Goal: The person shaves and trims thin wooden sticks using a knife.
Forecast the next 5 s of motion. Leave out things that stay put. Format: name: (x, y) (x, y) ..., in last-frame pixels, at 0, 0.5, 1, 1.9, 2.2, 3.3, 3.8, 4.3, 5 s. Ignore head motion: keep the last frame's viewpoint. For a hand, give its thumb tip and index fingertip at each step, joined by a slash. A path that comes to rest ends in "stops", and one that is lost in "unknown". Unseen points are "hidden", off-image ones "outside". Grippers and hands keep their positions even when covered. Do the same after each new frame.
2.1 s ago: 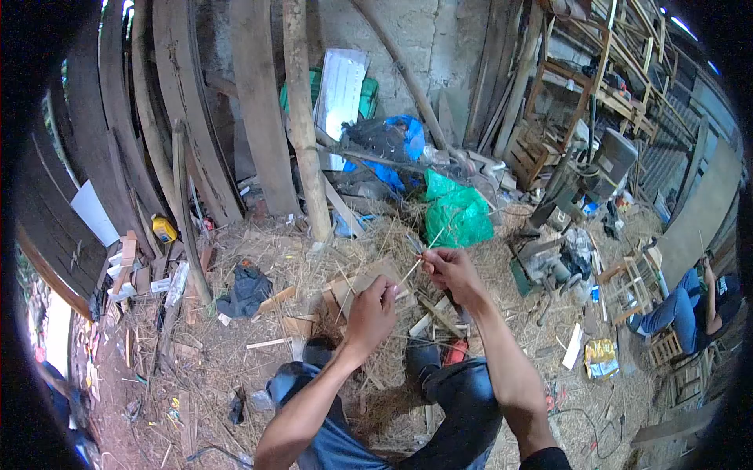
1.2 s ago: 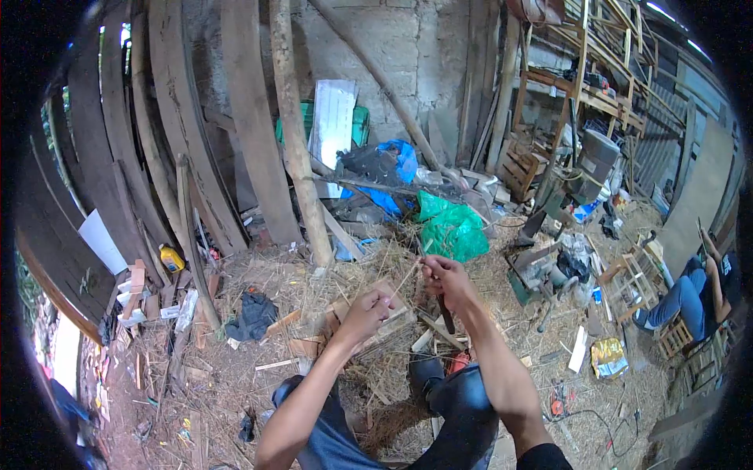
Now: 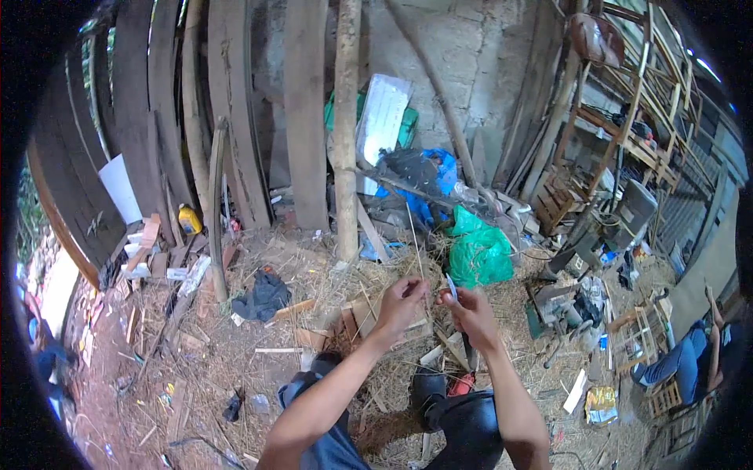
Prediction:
thin wooden stick: (416, 244) (418, 280) (437, 274) (470, 265) (458, 285) (439, 287) (442, 259) (466, 280) (457, 282)
knife with dark handle: (460, 315) (468, 304) (466, 303) (462, 300) (474, 303) (497, 311) (452, 305) (457, 309) (445, 310)
left hand: (424, 282)/(427, 285) (387, 261)/(387, 264) (425, 301)/(426, 299) (430, 300)/(432, 297) (420, 318)/(420, 315) (404, 320)/(402, 318) (413, 304)/(420, 305) (431, 311)/(431, 311) (425, 312)/(428, 316)
right hand: (449, 296)/(446, 291) (451, 304)/(455, 303) (472, 260)/(469, 244) (452, 285)/(450, 296) (465, 285)/(459, 291) (490, 277)/(484, 282) (445, 295)/(436, 290) (451, 297)/(449, 307) (441, 299)/(442, 310)

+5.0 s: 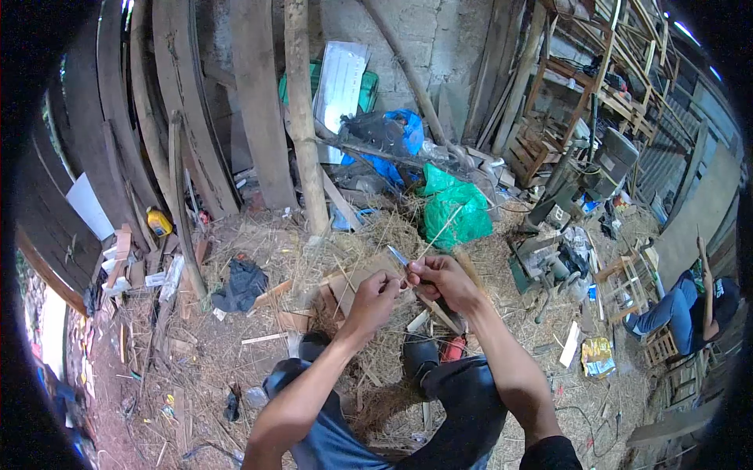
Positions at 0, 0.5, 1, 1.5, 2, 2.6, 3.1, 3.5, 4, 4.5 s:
thin wooden stick: (431, 244) (441, 250) (441, 247) (433, 240) (433, 228) (461, 254) (407, 304) (408, 237) (420, 240) (426, 240)
knife with dark handle: (421, 276) (435, 277) (439, 270) (436, 269) (451, 276) (472, 274) (485, 250) (431, 265) (419, 269) (430, 251)
left hand: (400, 281)/(403, 284) (411, 283)/(408, 285) (411, 279)/(407, 282) (401, 282)/(396, 284) (394, 274)/(391, 274) (417, 311)/(414, 306) (351, 365)/(349, 358) (380, 279)/(375, 278) (398, 273)/(405, 274) (400, 271)/(405, 276)
right hand: (415, 265)/(417, 277) (427, 264)/(432, 276) (428, 259)/(429, 270) (423, 262)/(420, 265) (444, 247)/(433, 250) (461, 243)/(456, 256) (482, 217)/(474, 223) (425, 238)/(417, 234) (407, 255)/(407, 265) (419, 239)/(426, 256)

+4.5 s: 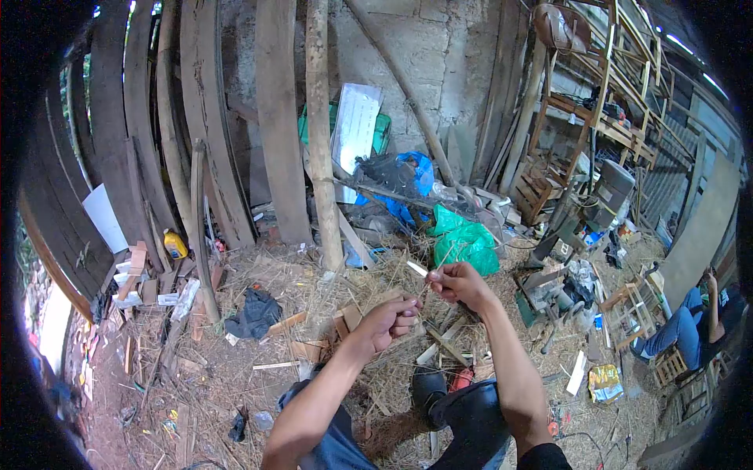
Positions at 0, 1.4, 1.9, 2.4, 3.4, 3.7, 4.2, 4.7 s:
thin wooden stick: (437, 273) (421, 264) (431, 272) (445, 274) (438, 278) (426, 262) (450, 267) (419, 277)
knife with dark handle: (440, 282) (472, 280) (434, 293) (466, 281) (455, 288) (468, 290) (481, 292) (436, 319)
left hand: (414, 299)/(418, 305) (405, 294)/(404, 292) (413, 295)/(409, 296) (421, 300)/(419, 302) (411, 306)/(410, 310) (407, 292)/(406, 294) (396, 286)/(395, 281) (408, 272)/(411, 273)
right hand: (431, 271)/(437, 286) (474, 256)/(471, 257) (426, 283)/(420, 292) (460, 261)/(455, 270) (449, 270)/(444, 278) (457, 272)/(455, 269) (480, 256)/(472, 262) (441, 278)/(433, 286)

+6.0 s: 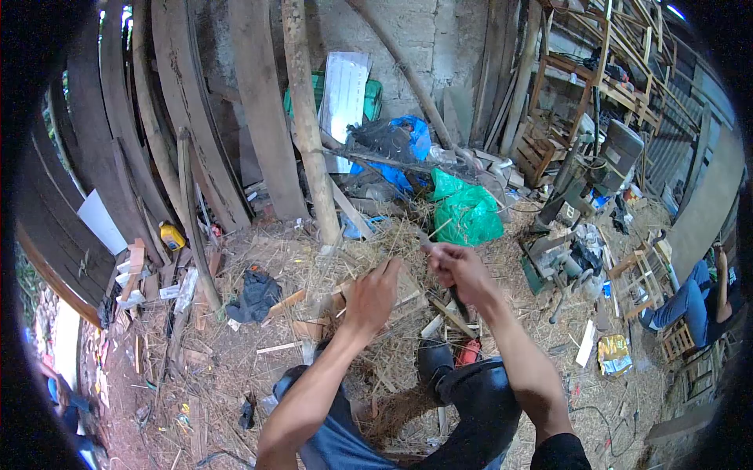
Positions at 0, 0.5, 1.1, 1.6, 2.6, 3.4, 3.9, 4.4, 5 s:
thin wooden stick: (424, 246) (428, 249) (394, 241) (428, 244) (418, 245) (433, 246) (412, 255) (378, 221) (398, 230)
knife with dark handle: (444, 271) (428, 270) (445, 264) (428, 262) (436, 266) (432, 270) (501, 265) (441, 258) (446, 242)
left hand: (392, 275)/(394, 266) (402, 276)/(403, 275) (384, 267)/(386, 265) (409, 272)/(409, 271) (397, 273)/(401, 278) (407, 273)/(409, 276) (389, 283)/(390, 288) (384, 254)/(392, 253) (397, 263)/(400, 262)
right hand: (435, 249)/(428, 254) (417, 256)/(422, 271) (439, 245)/(432, 236) (422, 251)/(424, 265) (426, 260)/(424, 267) (423, 257)/(423, 269) (503, 226)/(495, 230) (430, 251)/(432, 252) (434, 239)/(429, 241)

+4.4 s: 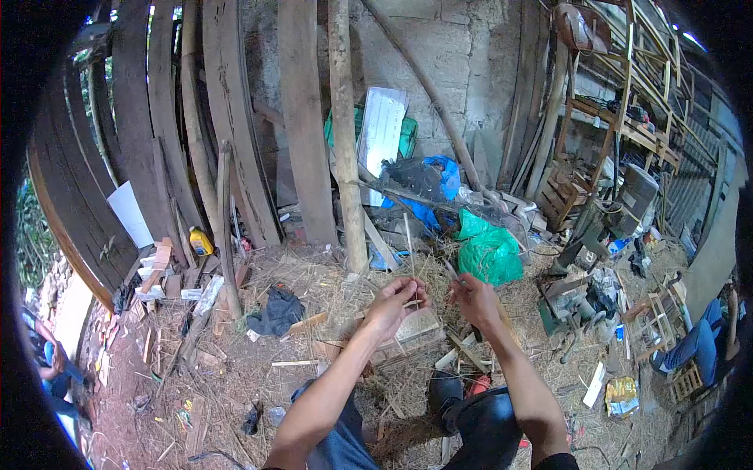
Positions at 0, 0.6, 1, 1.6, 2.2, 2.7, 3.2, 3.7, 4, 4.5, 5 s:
thin wooden stick: (411, 253) (428, 262) (436, 323) (410, 329) (413, 338) (411, 328) (415, 331) (414, 333) (412, 327) (413, 337) (417, 334)
knife with dark handle: (462, 291) (469, 276) (489, 276) (461, 274) (456, 292) (484, 292) (471, 288) (448, 299) (467, 285) (451, 295) (450, 300)
left hand: (414, 282)/(420, 282) (424, 291)/(427, 291) (438, 317)/(438, 317) (423, 291)/(431, 289) (432, 303)/(440, 293) (428, 300)/(434, 287) (433, 302)/(442, 289) (431, 303)/(440, 287) (425, 296)/(432, 280) (432, 300)/(440, 285) (438, 304)/(444, 286)
right hand: (453, 284)/(455, 285) (459, 273)/(454, 275) (477, 264)/(468, 264) (453, 288)/(456, 281) (460, 291)/(459, 291) (476, 287)/(479, 291) (472, 287)/(474, 288) (454, 297)/(454, 297) (475, 286)/(474, 287) (456, 293)/(458, 295) (455, 299)/(460, 301)

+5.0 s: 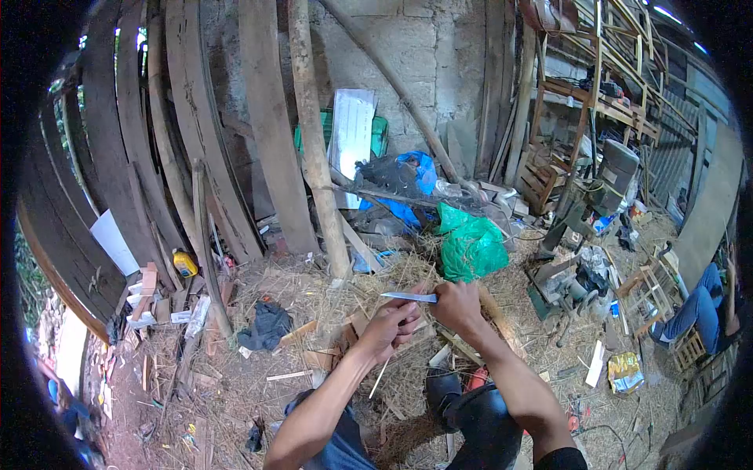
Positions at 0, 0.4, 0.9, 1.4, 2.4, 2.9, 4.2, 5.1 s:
thin wooden stick: (399, 337) (398, 340) (399, 335) (397, 337) (398, 294) (404, 287) (414, 310) (407, 312)
knife with dark handle: (431, 298) (476, 279) (436, 291) (459, 267) (430, 283) (473, 274) (441, 291) (454, 284)
left hand: (416, 305)/(421, 286) (415, 310)/(424, 291) (412, 299)/(418, 296) (412, 304)/(422, 290) (386, 292)/(386, 292) (397, 305)/(399, 298) (418, 303)/(427, 288) (412, 309)/(420, 288)
right hand: (436, 297)/(442, 299) (474, 274)/(479, 282) (444, 290)/(444, 288) (449, 276)/(453, 284) (411, 299)/(408, 297) (462, 266)/(455, 264) (438, 285)/(444, 293) (446, 281)/(452, 292)

